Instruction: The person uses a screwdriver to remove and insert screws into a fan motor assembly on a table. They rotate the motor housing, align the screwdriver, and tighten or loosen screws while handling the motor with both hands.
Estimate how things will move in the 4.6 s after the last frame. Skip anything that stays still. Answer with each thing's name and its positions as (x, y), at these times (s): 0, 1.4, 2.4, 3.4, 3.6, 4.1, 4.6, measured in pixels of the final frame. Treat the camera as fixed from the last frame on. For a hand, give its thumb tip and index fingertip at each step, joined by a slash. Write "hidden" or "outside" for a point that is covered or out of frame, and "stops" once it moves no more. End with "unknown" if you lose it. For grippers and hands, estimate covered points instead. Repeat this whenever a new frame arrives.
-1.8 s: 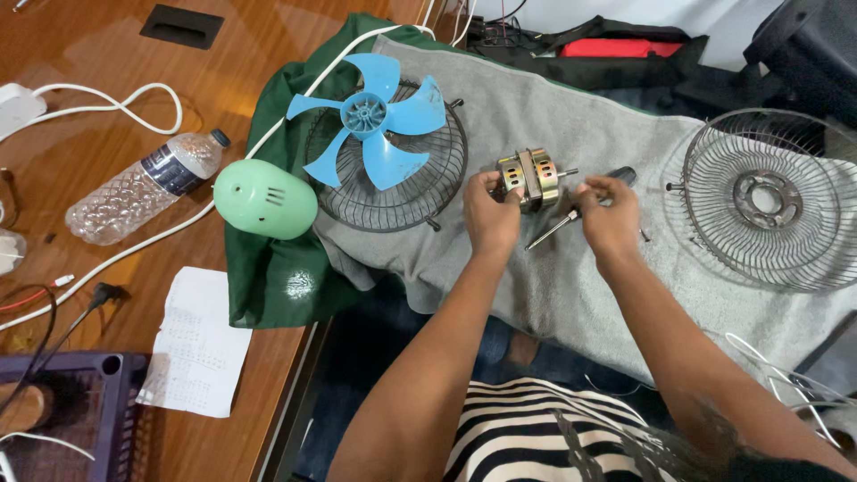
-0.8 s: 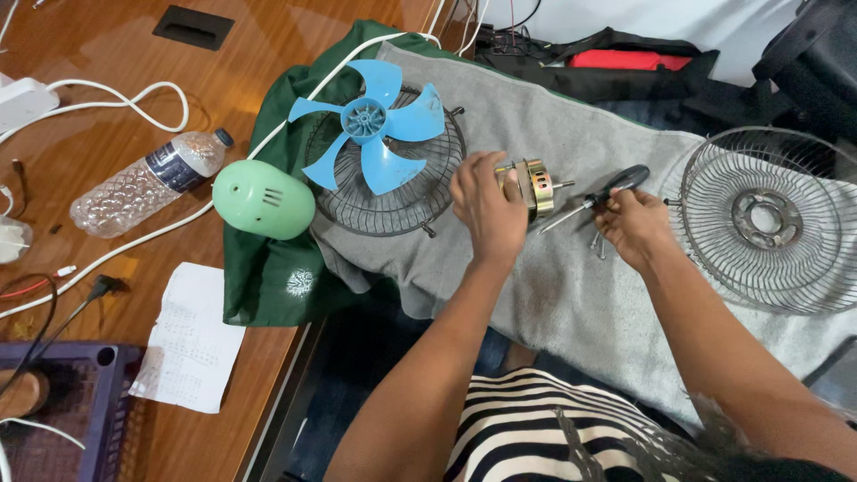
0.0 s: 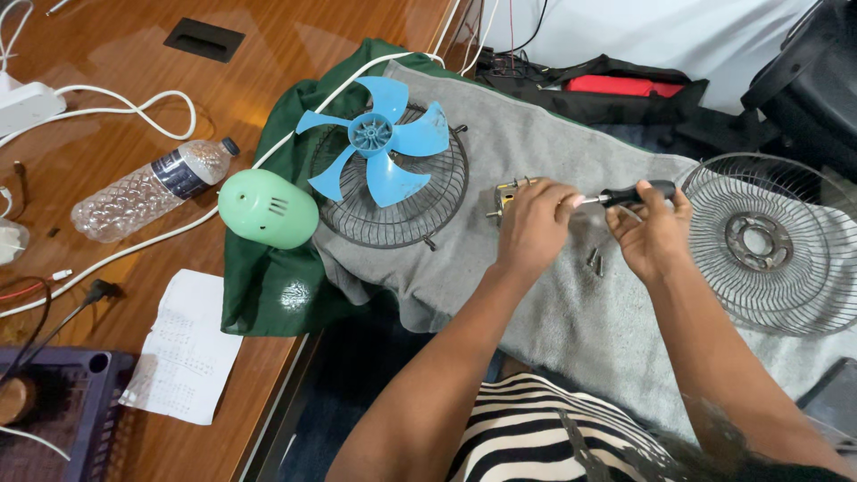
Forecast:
long black-handled screwdriver: (607, 198) (611, 183) (597, 177) (604, 180) (598, 182) (600, 182) (600, 174)
left hand: (579, 197)/(575, 192) (535, 194)/(510, 178) (511, 181)/(508, 179) stops
right hand: (645, 185)/(667, 185) (644, 175)/(685, 177) (641, 168)/(649, 170) (639, 169)/(667, 180) (632, 173)/(664, 179) (631, 171)/(663, 172) (647, 152)/(670, 159)

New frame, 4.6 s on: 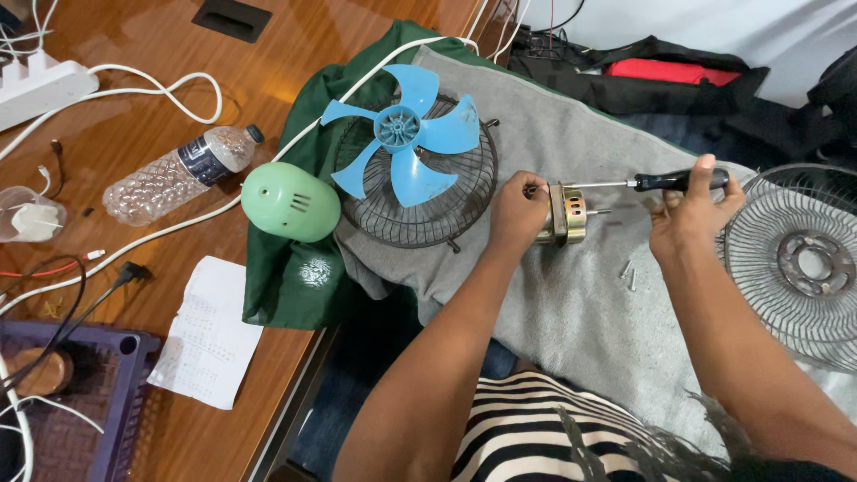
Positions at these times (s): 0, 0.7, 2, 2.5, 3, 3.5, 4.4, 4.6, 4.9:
long black-handled screwdriver: (643, 182) (649, 175) (638, 170) (636, 170) (633, 160) (632, 164) stops
right hand: (700, 163)/(725, 170) (731, 154)/(729, 157) (725, 150)/(733, 140) (722, 147)/(724, 141) (721, 124)/(725, 122) (713, 144)/(721, 134) (724, 141)/(720, 143) stops

